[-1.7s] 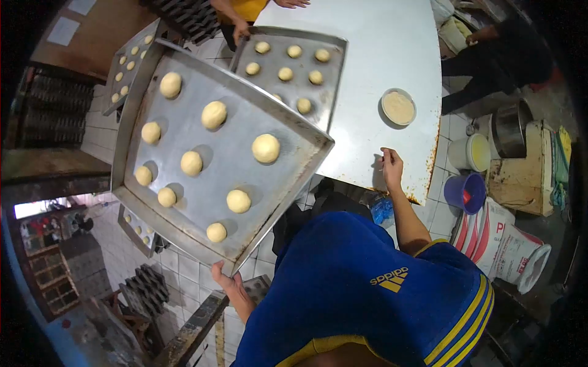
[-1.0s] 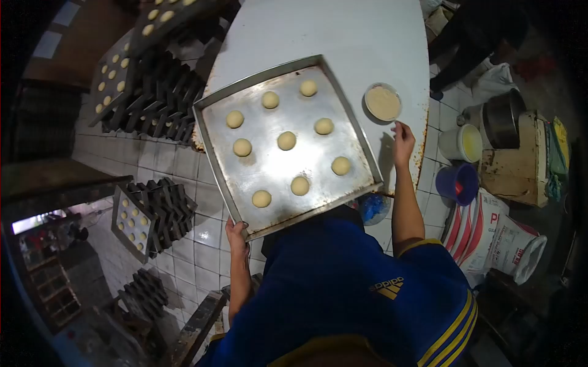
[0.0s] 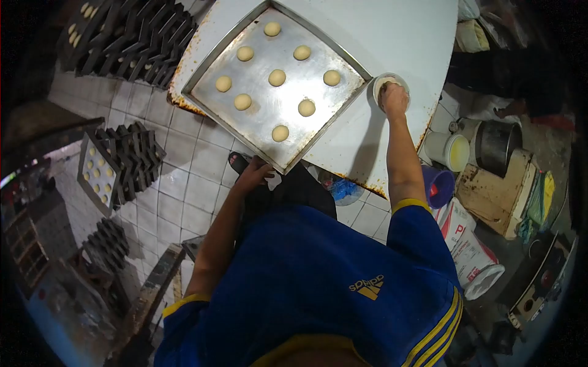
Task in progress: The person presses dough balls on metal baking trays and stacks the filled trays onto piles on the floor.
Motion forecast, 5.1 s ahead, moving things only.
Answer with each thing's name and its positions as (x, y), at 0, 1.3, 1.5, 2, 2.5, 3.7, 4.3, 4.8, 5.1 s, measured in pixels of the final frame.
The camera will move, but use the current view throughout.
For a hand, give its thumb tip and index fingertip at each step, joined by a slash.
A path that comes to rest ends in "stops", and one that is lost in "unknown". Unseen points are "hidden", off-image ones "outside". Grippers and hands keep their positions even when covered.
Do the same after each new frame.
left hand: (269, 164)/(265, 157) (227, 199)/(224, 194) (227, 199)/(225, 194) (223, 204)/(221, 200) (225, 204)/(223, 199) (226, 206)/(225, 202) (227, 210)/(226, 207) (225, 212)/(224, 208) unknown
right hand: (384, 87)/(388, 88) (379, 76)/(384, 72) (387, 85)/(391, 84) (384, 85)/(388, 84) (312, 107)/(314, 103) (380, 95)/(384, 93) (298, 128)/(297, 125) (276, 148)/(276, 136) (323, 118)/(329, 107)

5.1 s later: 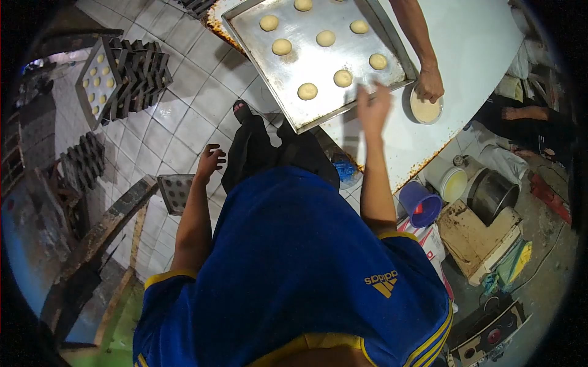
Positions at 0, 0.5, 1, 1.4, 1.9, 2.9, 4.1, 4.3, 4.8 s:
right hand: (363, 92)/(372, 84) (419, 106)/(422, 105) (374, 57)/(376, 55) (325, 34)/(327, 32) (362, 48)/(371, 41) (329, 48)/(329, 46) (350, 61)/(346, 59) (291, 64)/(292, 65) (162, 93)/(169, 93)

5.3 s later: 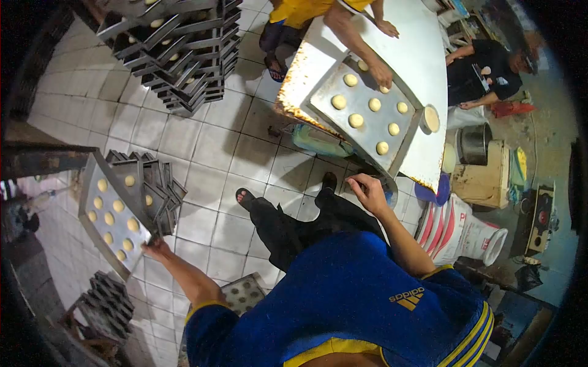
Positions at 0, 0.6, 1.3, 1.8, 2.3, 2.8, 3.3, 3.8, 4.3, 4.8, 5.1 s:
metal baking tray with nine dough balls: (110, 218) (212, 262) (339, 114) (380, 142) (380, 124) (382, 114) stops
left hand: (141, 239)/(144, 234) (310, 302)/(290, 293) (398, 249)/(379, 233) (383, 224)/(371, 213) (393, 189)/(380, 178) (400, 173)/(388, 170) (389, 180)/(378, 176) (387, 183)/(377, 177) (383, 191)/(373, 186) (366, 210)/(356, 207) (364, 214)/(354, 212)
right hand: (352, 182)/(352, 181) (428, 146)/(422, 146) (441, 144)/(433, 144) (451, 135)/(448, 134) (438, 118)/(438, 118) (434, 117)/(433, 115) (411, 133)/(408, 131) (423, 131)/(422, 122) (431, 118)/(431, 117) (425, 111)/(422, 109) (413, 112)/(412, 110)

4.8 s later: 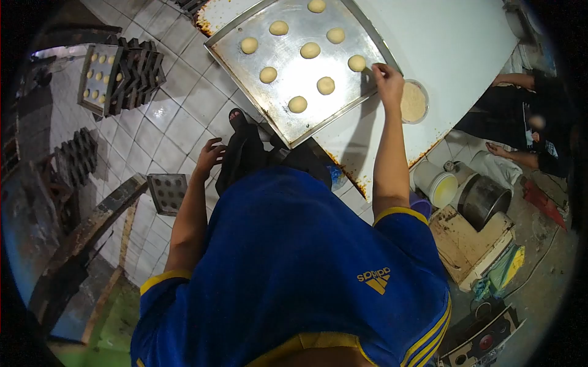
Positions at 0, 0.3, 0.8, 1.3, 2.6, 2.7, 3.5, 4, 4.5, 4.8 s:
left hand: (222, 146)/(222, 140) (218, 149)/(218, 143) (218, 148)/(219, 142) (213, 151)/(213, 145) (212, 154)/(212, 148) (212, 154)/(212, 148) (208, 165)/(207, 159) (210, 173)/(209, 167) (209, 164)/(209, 157) (207, 160)/(207, 153)
right hand: (376, 69)/(377, 66) (356, 63)/(360, 62) (410, 89)/(415, 89) (409, 95)/(413, 96) (402, 98)/(408, 97) (401, 102)/(406, 101) (331, 52)/(333, 50) (298, 62)/(307, 48) (408, 91)/(412, 91) (404, 97)/(408, 96)

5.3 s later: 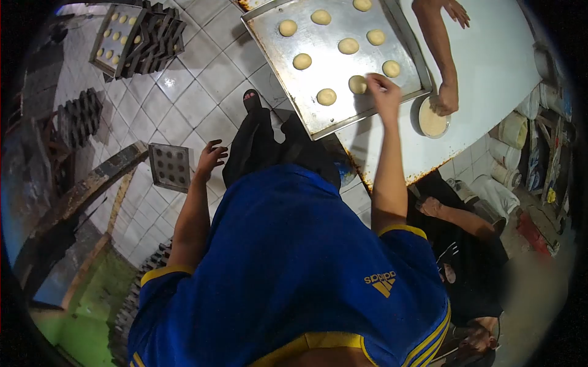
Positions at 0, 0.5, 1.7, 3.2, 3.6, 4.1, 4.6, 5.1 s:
metal baking tray with nine dough balls: (116, 36) (116, 36) (116, 36) (101, 35) (90, 40) (118, 82) (323, 38) (347, 43)
left hand: (222, 147)/(221, 141) (217, 153)/(216, 146) (212, 132)/(212, 126) (109, 70)/(114, 69) (102, 77)/(104, 75) (127, 171)/(128, 168) (248, 102)/(249, 93) (291, 104)/(291, 98)
right hand: (371, 79)/(371, 76) (299, 65)/(302, 57) (424, 99)/(427, 101) (211, 17)/(227, 15) (238, 15)/(249, 14) (416, 134)/(416, 132) (430, 117)/(432, 118) (435, 119)/(436, 119)

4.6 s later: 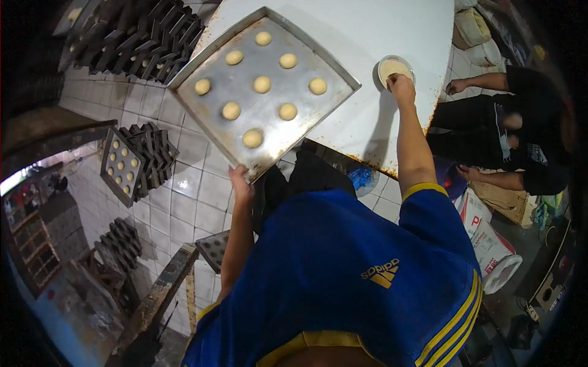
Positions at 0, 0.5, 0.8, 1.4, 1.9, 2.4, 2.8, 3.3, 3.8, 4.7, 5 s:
metal baking tray with nine dough balls: (262, 85) (286, 74) stops
left hand: (244, 167)/(241, 159) (279, 148)/(277, 143) (273, 156)/(274, 152) (245, 201)/(244, 198) (243, 197)/(243, 194) (245, 200)/(244, 197) (245, 198)/(243, 194) (247, 200)/(246, 196) (245, 204)/(244, 200) stops
right hand: (389, 79)/(393, 78) (394, 77)/(396, 76) (357, 64)/(358, 61) (334, 70)/(341, 59) (387, 70)/(391, 69) (352, 75)/(354, 74) (320, 91)/(322, 87) (386, 66)/(391, 63) (387, 68)/(390, 68) (293, 133)/(293, 120) (355, 83)/(361, 76)

